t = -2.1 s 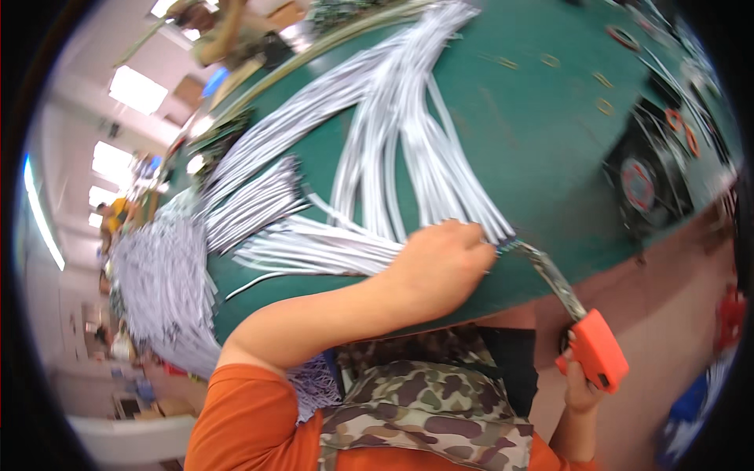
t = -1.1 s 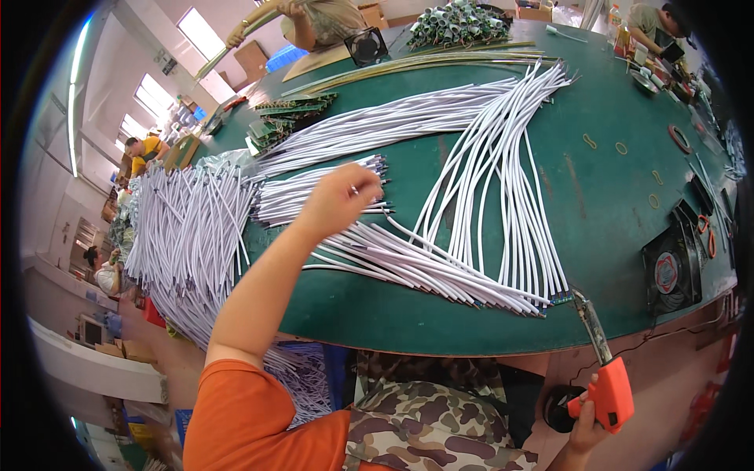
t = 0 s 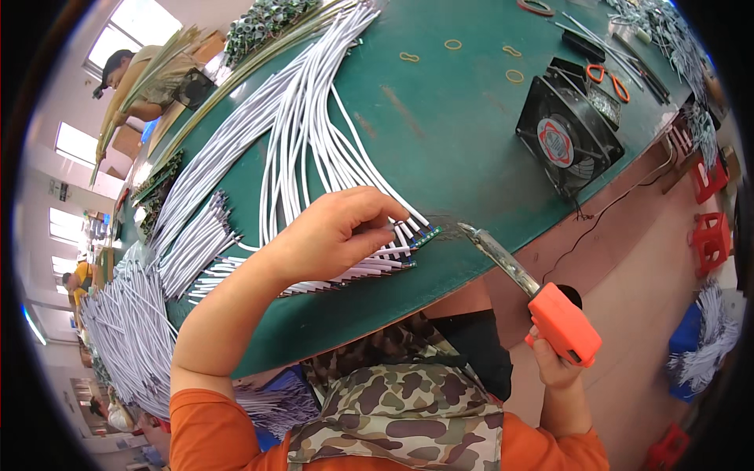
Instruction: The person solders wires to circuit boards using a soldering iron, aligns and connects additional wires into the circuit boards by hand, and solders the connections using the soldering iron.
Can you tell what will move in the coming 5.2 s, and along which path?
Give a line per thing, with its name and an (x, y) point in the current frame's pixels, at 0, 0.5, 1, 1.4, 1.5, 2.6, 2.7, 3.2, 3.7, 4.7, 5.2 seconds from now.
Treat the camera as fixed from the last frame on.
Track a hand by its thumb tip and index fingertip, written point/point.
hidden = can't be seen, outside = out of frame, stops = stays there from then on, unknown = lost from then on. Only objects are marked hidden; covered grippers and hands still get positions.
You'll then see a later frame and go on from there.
orange soldering iron: (545, 306) (530, 310) (513, 307) (508, 305) (507, 305) (500, 311) (500, 311) (518, 305) (553, 289) (548, 290) (541, 304)
circuit board strip with white wires: (330, 183) (338, 194) (338, 197) (339, 197) (338, 196) (342, 194) (341, 194) (346, 192) (325, 203) stops
left hand: (386, 236)/(401, 221) (403, 254)/(415, 244) (401, 258)/(418, 246) (400, 257)/(418, 246) (399, 258)/(418, 246) (398, 260)/(417, 245) (396, 257)/(418, 245) (399, 257)/(420, 243) (351, 259)/(358, 239) (208, 209)/(213, 189) (385, 237)/(404, 217)
right hand: (531, 341)/(537, 328) (516, 348)/(529, 316) (513, 336)/(517, 322) (509, 334)/(513, 321) (508, 334)/(513, 321) (500, 339)/(519, 303) (500, 339)/(519, 304) (517, 331)/(522, 323) (550, 324)/(551, 302) (545, 326)/(547, 302) (528, 338)/(532, 330)

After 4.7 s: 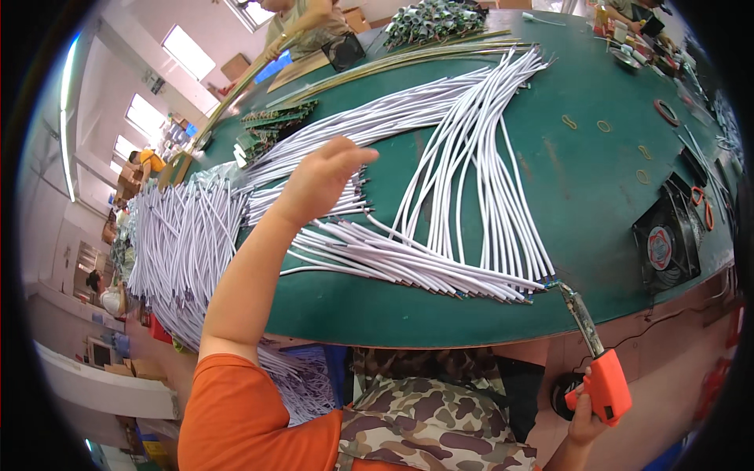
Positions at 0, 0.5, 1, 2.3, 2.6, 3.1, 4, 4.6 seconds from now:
orange soldering iron: (602, 365) (592, 376) (581, 369) (569, 367) (570, 368) (569, 366) (578, 372) (590, 376)
circuit board strip with white wires: (471, 230) (471, 230) (489, 214) (489, 215) (490, 213) (491, 212) stops
left hand: (356, 167)/(373, 153) (519, 268)/(543, 259) (529, 289)/(546, 284) (523, 289)/(544, 285) (523, 288)/(544, 284) (522, 287)/(543, 283) (524, 288)/(544, 282) (529, 288)/(543, 283)
right hand: (586, 395)/(598, 375) (575, 399)/(580, 393) (571, 391)/(580, 379) (566, 385)/(575, 377) (571, 384)/(574, 379) (567, 388)/(589, 364) (571, 387)/(577, 382) (573, 403)/(595, 383)

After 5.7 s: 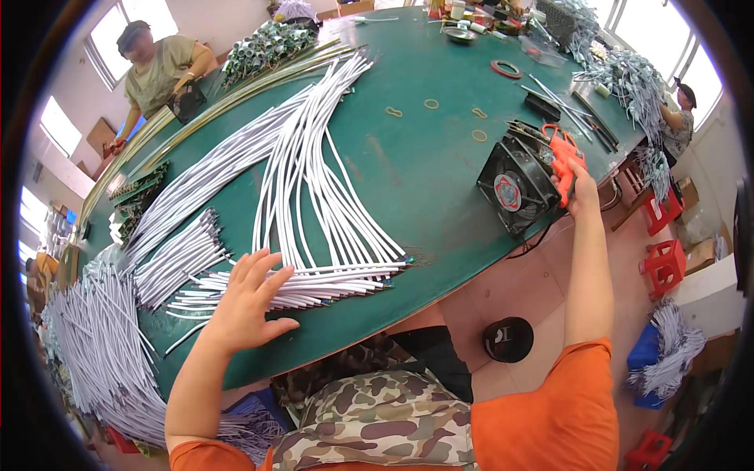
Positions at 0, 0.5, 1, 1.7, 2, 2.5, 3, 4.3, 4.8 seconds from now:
circuit board strip with white wires: (330, 230) (311, 229) (306, 219) (323, 223) (325, 215) (326, 214) (278, 205) (493, 288) (289, 222)
left hand: (289, 321)/(291, 270) (274, 310)/(281, 271) (265, 237)/(258, 199) (324, 155)/(319, 152) (334, 150)/(324, 144) (325, 133)/(323, 124) (334, 97)/(332, 77) (306, 127)/(323, 121) (358, 75)/(375, 65)
right hand: (572, 156)/(562, 157) (515, 163)/(520, 137) (353, 123)/(352, 94) (323, 106)/(335, 131) (318, 112)/(328, 133) (348, 88)/(347, 117) outside unknown

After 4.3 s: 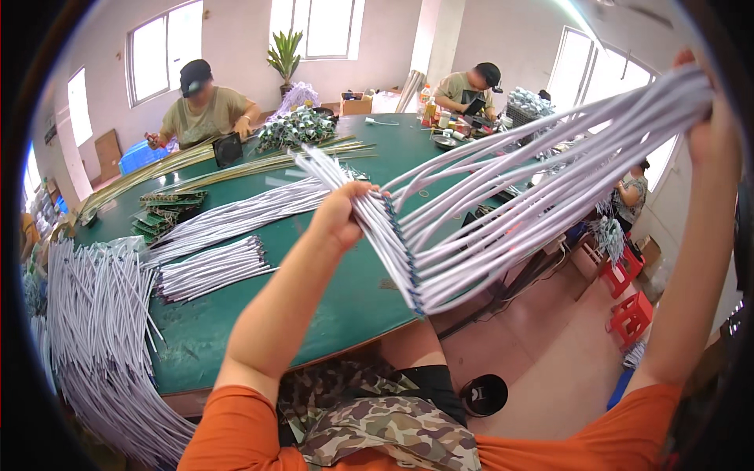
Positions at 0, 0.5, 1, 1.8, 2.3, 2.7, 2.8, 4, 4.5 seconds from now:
circuit board strip with white wires: (465, 241) (370, 221) (357, 255) (343, 271) (347, 283) (349, 282) (359, 287) (360, 278) (356, 274)
left hand: (363, 186)/(371, 186) (384, 165)/(392, 161) (379, 223)/(378, 210) (324, 256)/(334, 231) (311, 263)/(319, 242) (312, 261)/(315, 237) (329, 283)/(333, 255) (342, 294)/(344, 261) (341, 286)/(342, 258)

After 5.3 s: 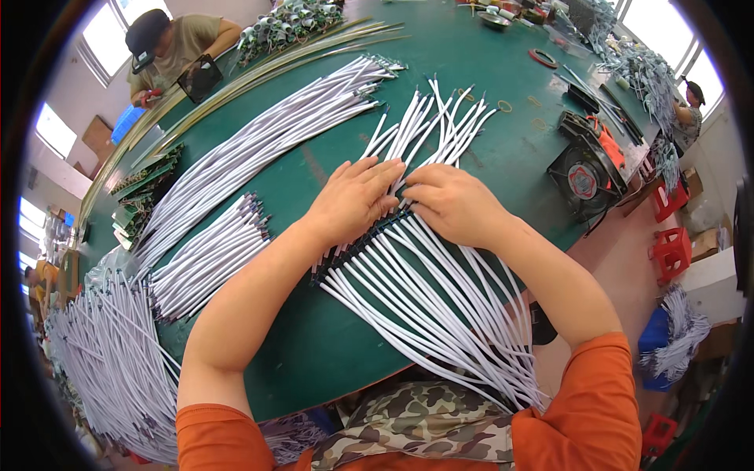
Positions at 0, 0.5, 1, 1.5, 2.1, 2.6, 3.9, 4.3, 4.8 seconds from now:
circuit board strip with white wires: (406, 250) (398, 254) (390, 256) (399, 253) (381, 248) (388, 252) stops
small circuit board section with white wires: hidden hidden hidden hidden (314, 276) (306, 285) (294, 297) (287, 295) (298, 290)
left hand: (389, 201)/(398, 171) (347, 254)/(366, 225) (359, 238)/(367, 222) (360, 233)/(370, 208) (318, 283)/(308, 259) (308, 291)/(312, 270) (305, 278)/(310, 262) (303, 276)/(318, 256) (307, 275)/(318, 239)
right hand: (420, 204)/(414, 193) (397, 231)/(386, 220) (394, 228)/(385, 219) (393, 220)/(387, 212) (388, 311)/(395, 294) (376, 341)/(365, 322) (335, 352)/(318, 310) (339, 348)/(318, 306) (339, 341)/(323, 304)

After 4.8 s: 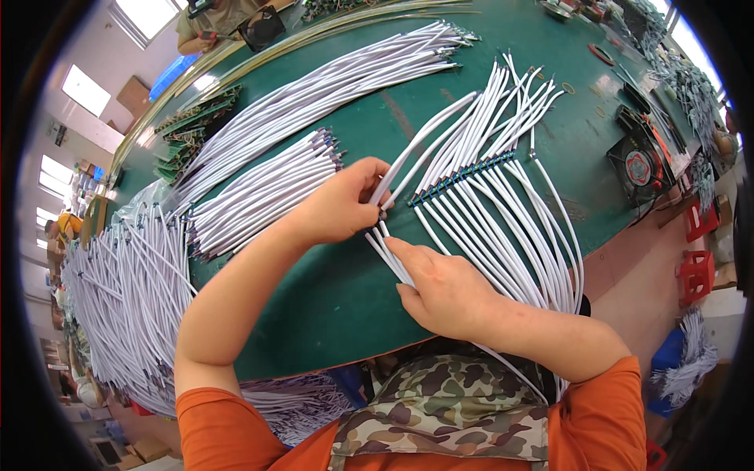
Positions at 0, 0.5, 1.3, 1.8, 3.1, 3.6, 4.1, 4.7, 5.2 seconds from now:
circuit board strip with white wires: (474, 195) (478, 193) (479, 192) (480, 191) (483, 187) (485, 186) (484, 185) (480, 186) (487, 180)
left hand: (378, 215)/(393, 181) (405, 195)/(415, 184) (402, 199)/(420, 184) (400, 195)/(421, 187) (419, 187)/(428, 177) (418, 186)/(430, 172) (418, 185)/(425, 179) (427, 186)/(425, 179) (423, 181)/(434, 171)
right hand: (405, 288)/(394, 246) (451, 248)/(458, 247) (454, 242)/(453, 236) (455, 252)/(458, 252) (465, 241)/(474, 238) (465, 244)/(473, 238) (465, 254)/(463, 244) (465, 249)/(464, 242) (472, 239)/(469, 232)

